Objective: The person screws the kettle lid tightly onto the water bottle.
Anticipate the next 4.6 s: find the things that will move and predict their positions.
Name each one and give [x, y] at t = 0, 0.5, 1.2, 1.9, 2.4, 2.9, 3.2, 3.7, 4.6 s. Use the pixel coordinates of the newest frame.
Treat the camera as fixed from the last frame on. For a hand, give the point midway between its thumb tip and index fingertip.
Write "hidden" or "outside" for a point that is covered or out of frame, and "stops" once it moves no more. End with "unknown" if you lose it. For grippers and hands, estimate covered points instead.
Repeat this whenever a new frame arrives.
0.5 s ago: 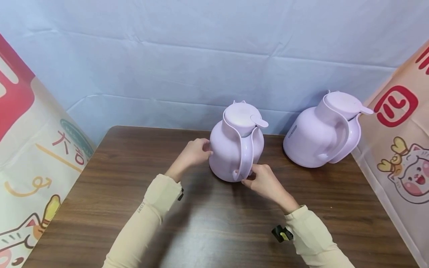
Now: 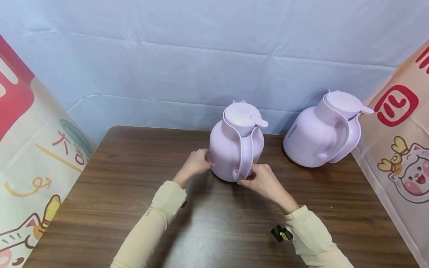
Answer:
lilac thermos kettle with lid: [237, 144] [236, 144] [236, 144] [245, 142] [256, 140] [265, 137] [266, 136] [270, 133] [272, 129]
left hand: [216, 159] [218, 159] [220, 162] [228, 160] [238, 156] [244, 158] [242, 165] [237, 185] [233, 190]
right hand: [244, 178] [243, 178] [244, 177] [253, 176] [265, 173] [273, 168] [274, 167] [277, 163] [279, 157]

